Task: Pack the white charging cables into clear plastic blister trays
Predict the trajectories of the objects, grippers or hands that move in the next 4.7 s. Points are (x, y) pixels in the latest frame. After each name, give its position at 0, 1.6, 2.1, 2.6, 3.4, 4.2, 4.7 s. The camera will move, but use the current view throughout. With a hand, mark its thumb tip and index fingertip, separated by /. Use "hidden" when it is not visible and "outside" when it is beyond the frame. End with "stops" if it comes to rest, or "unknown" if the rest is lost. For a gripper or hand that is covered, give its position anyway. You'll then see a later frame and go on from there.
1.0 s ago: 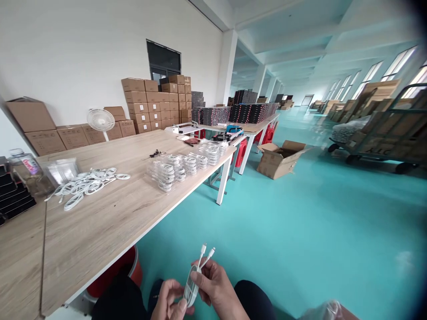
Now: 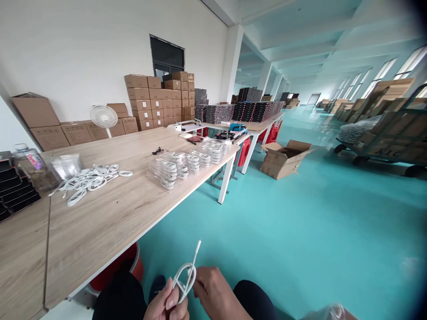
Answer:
white charging cable: (185, 279) hidden hidden (204, 272) (189, 303) (178, 306) (173, 305)
clear plastic blister tray: hidden outside (71, 289) (180, 274) (174, 293) (173, 299) (169, 299)
left hand: (170, 278)/(167, 306) outside unknown

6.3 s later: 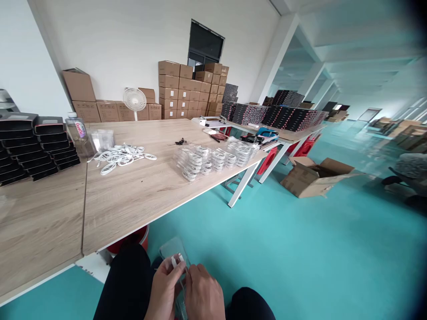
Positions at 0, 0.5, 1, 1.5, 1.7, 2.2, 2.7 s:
white charging cable: (181, 286) (178, 288) (181, 274) (178, 277) (180, 287) (178, 299) (177, 308)
clear plastic blister tray: (179, 280) (177, 280) (176, 271) (174, 272) (175, 281) (176, 288) (177, 296)
left hand: (185, 258)/(182, 258) (183, 253)/(176, 265) (171, 247)/(170, 250) (171, 247)/(169, 253) (175, 250)/(172, 255) (181, 258)/(178, 268) (186, 269)/(178, 282)
right hand: (193, 271)/(188, 282) (189, 275)/(183, 281) (188, 290)/(188, 295) (185, 297)/(188, 269) (184, 307)/(183, 301) (181, 303)/(180, 305) (180, 295)/(181, 303)

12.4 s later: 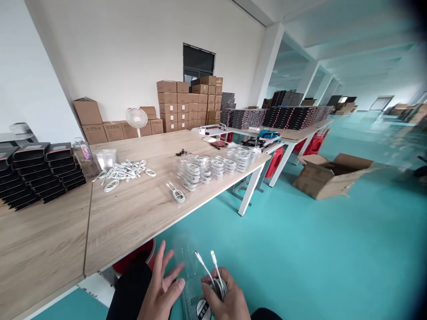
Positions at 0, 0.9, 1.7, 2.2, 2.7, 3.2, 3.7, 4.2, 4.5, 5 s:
white charging cable: (217, 284) (200, 308) (199, 312) (198, 309) (184, 314) (184, 317) (180, 306) (186, 309) stops
clear plastic blister tray: (193, 284) (181, 288) (176, 293) (183, 299) (179, 302) (177, 304) (177, 299) (179, 294) stops
right hand: (200, 279)/(207, 282) (194, 280)/(194, 301) (188, 303)/(193, 309) (190, 299)/(195, 317) (177, 305)/(184, 317) (175, 307)/(183, 318) (189, 303)/(183, 306) (193, 289)/(190, 296) (191, 289)/(187, 299) (191, 292)/(190, 303)

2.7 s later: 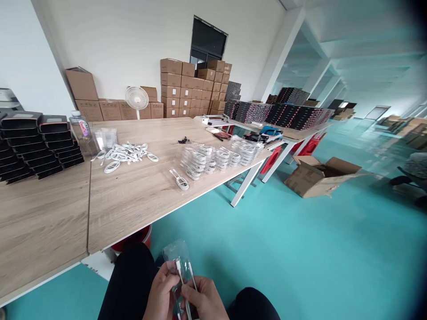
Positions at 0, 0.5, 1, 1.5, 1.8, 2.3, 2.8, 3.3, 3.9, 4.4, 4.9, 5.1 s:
white charging cable: (187, 292) (186, 293) (180, 284) (188, 287) (188, 288) (188, 288) (184, 286) (183, 284) (184, 270) (182, 273) (181, 278) (182, 283)
clear plastic blister tray: (181, 281) (179, 282) (178, 277) (182, 275) (182, 276) (182, 276) (181, 276) (181, 275) (177, 263) (176, 268) (176, 273) (178, 278)
left hand: (183, 269)/(182, 268) (181, 263)/(175, 278) (182, 253)/(176, 264) (183, 253)/(179, 256) (184, 256)/(183, 254) (185, 256)/(184, 253) (188, 260)/(185, 257) (188, 252)/(184, 259) (176, 240)/(175, 246) (170, 241)/(169, 245) (173, 244)/(172, 249) (178, 247)/(175, 252)
right hand: (180, 283)/(186, 294) (178, 284)/(185, 294) (189, 281)/(183, 283) (194, 270)/(190, 276) (193, 270)/(189, 278) (193, 272)/(191, 282) (197, 275)/(190, 279) (192, 272)/(186, 273) (195, 281)/(192, 291) (191, 289)/(195, 269) (186, 289)/(188, 281) (185, 294)/(187, 293)

